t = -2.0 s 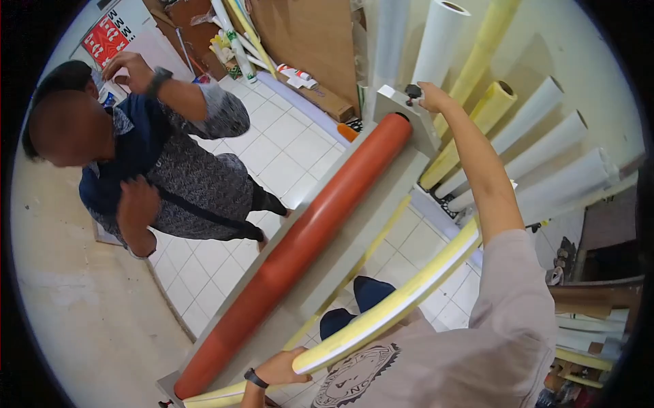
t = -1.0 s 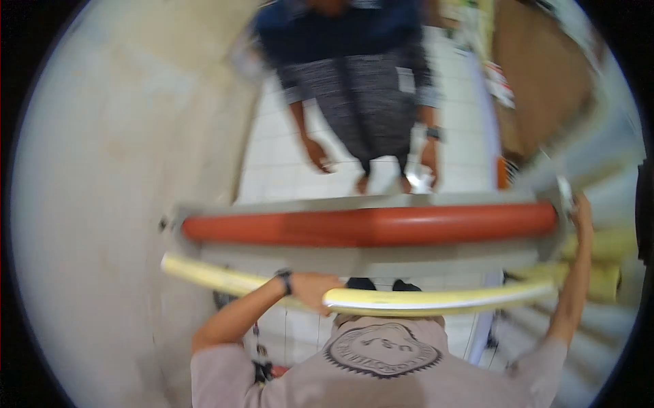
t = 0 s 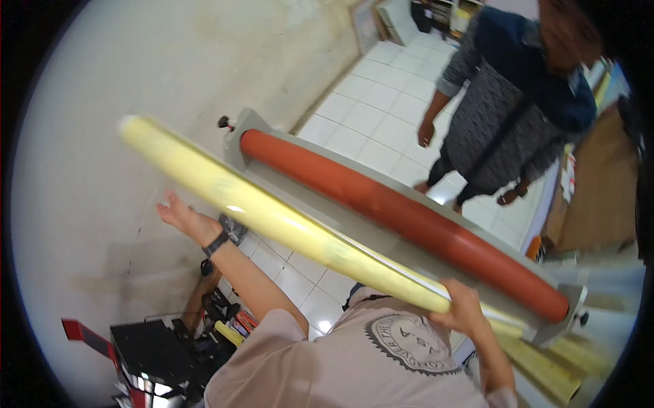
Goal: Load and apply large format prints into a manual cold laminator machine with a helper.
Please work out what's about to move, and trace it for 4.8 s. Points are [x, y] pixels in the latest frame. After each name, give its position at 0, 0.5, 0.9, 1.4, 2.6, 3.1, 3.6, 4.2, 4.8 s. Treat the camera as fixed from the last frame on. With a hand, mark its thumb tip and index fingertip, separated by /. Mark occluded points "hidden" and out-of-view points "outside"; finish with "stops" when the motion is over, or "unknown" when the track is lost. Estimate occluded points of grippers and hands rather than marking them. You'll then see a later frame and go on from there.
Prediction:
yellow rolled print sheet: [353, 261] [356, 268] [313, 340] [254, 298] [264, 342] [259, 346] [251, 349] [272, 344] [245, 338]
right hand: [432, 314]/[438, 285] [341, 287]/[331, 235] [319, 345]/[280, 265] [262, 347]/[235, 310] [245, 380]/[206, 346] [251, 383]/[211, 350] [239, 394]/[194, 345] [230, 400]/[193, 368] [211, 375]/[181, 329]

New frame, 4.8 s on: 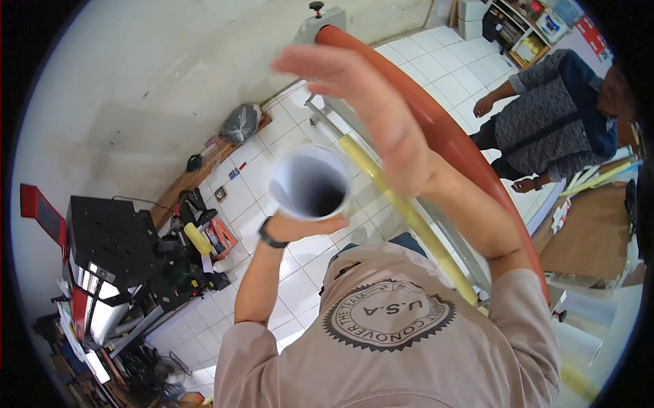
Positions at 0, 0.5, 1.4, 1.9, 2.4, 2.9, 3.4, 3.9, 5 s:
yellow rolled print sheet: [311, 186] [314, 205] [438, 181] [431, 185] [428, 187] [436, 189] [434, 193] [432, 193] [440, 205]
left hand: [340, 222]/[342, 177] [47, 103]/[62, 85] [407, 180]/[426, 143] [418, 187]/[427, 168] [416, 190]/[429, 171] [417, 188]/[431, 171] [411, 184]/[428, 166] [410, 184]/[426, 167] [407, 175]/[421, 160]
right hand: [365, 158]/[298, 87] [336, 179]/[327, 200] [445, 214]/[457, 201] [444, 219]/[455, 204] [441, 224]/[457, 208] [441, 220]/[461, 207] [564, 247]/[538, 200] [559, 267]/[544, 230] [561, 247]/[561, 243]

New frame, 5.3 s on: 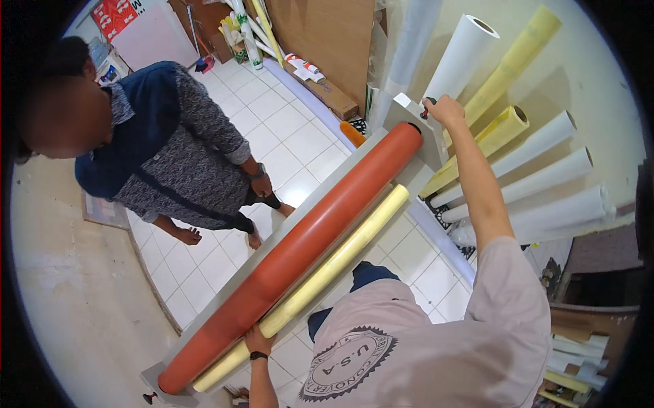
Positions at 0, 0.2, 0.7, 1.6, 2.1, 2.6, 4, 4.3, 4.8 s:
yellow rolled print sheet: [315, 285] [316, 286] [314, 288] [274, 319] [277, 316] [278, 315] [277, 321] [282, 315] [288, 309]
left hand: [277, 337]/[254, 320] [275, 338]/[251, 321] [277, 334]/[254, 319] [290, 321]/[273, 307] [150, 392]/[143, 393] [147, 384]/[150, 391] [266, 343]/[250, 339] [266, 344]/[250, 343] [263, 346]/[274, 324]
right hand: [422, 102]/[439, 108] [417, 101]/[430, 100] [423, 109]/[428, 101] [318, 289]/[304, 284] [322, 285]/[307, 279] [324, 286]/[309, 279] [322, 294]/[299, 281] [320, 295]/[300, 285] [315, 300]/[299, 289]

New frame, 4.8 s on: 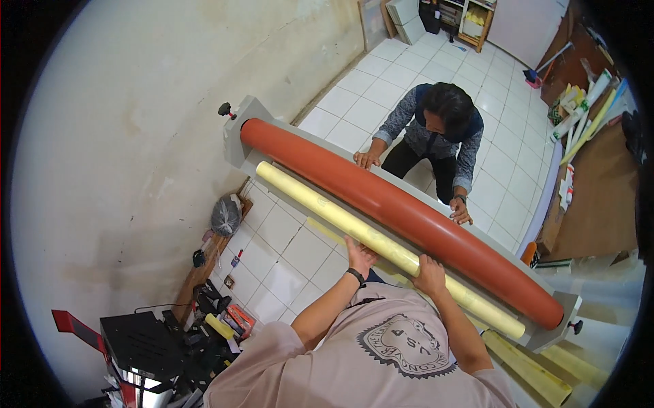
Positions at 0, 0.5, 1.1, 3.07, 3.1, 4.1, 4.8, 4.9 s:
yellow rolled print sheet: [396, 254] [382, 230] [479, 273] [395, 286] [395, 286] [395, 282] [370, 263] [372, 264]
left hand: [348, 235]/[369, 240] [375, 235]/[386, 232] [409, 254]/[411, 259] [246, 181]/[239, 186] [246, 181]/[241, 185] [257, 183]/[251, 189] [255, 175]/[251, 182] [259, 178]/[256, 185]
right hand: [414, 279]/[422, 262] [416, 286]/[427, 253] [584, 329]/[595, 308] [541, 347]/[538, 350] [540, 348]/[538, 352] [510, 353]/[508, 355] [516, 351]/[513, 356] [522, 354]/[520, 357]

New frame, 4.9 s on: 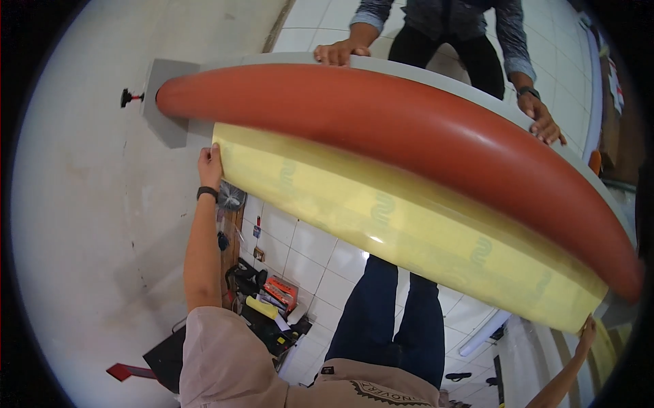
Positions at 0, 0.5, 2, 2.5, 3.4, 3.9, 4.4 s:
yellow rolled print sheet: [409, 222] [381, 215] [377, 208] [396, 221] [401, 284] [438, 223] [410, 191]
left hand: [218, 145]/[220, 153] [226, 134]/[220, 145] [224, 131]/[225, 136] [218, 157]/[224, 157] [221, 200]/[227, 195] [209, 143]/[214, 143] [216, 122]/[219, 123]
right hand: [593, 317]/[589, 318] [601, 308]/[598, 310] [601, 306]/[598, 309] [592, 319]/[590, 317] [554, 349]/[553, 347] [596, 316]/[596, 311] [610, 299]/[611, 299]

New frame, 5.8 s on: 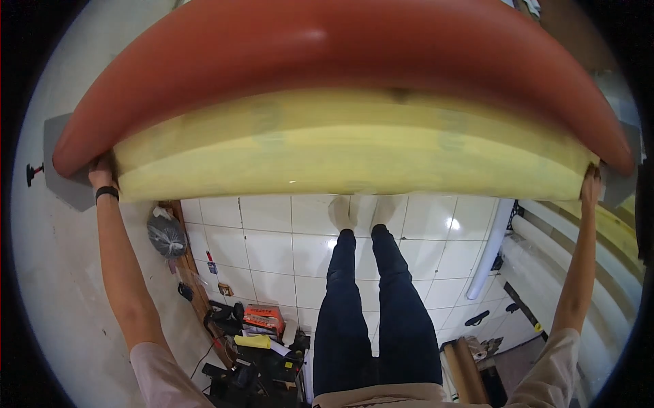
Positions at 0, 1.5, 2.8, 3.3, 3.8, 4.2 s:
yellow rolled print sheet: [358, 148] [408, 157] [384, 155] [333, 157] [317, 148] [352, 145]
left hand: [104, 148]/[100, 144] [98, 154]/[96, 154] [113, 152]/[109, 149] [109, 149]/[111, 145] [117, 151]/[115, 146] [104, 146]/[106, 154]
right hand: [590, 167]/[595, 165] [595, 156]/[596, 156] [605, 181]/[599, 175] unknown

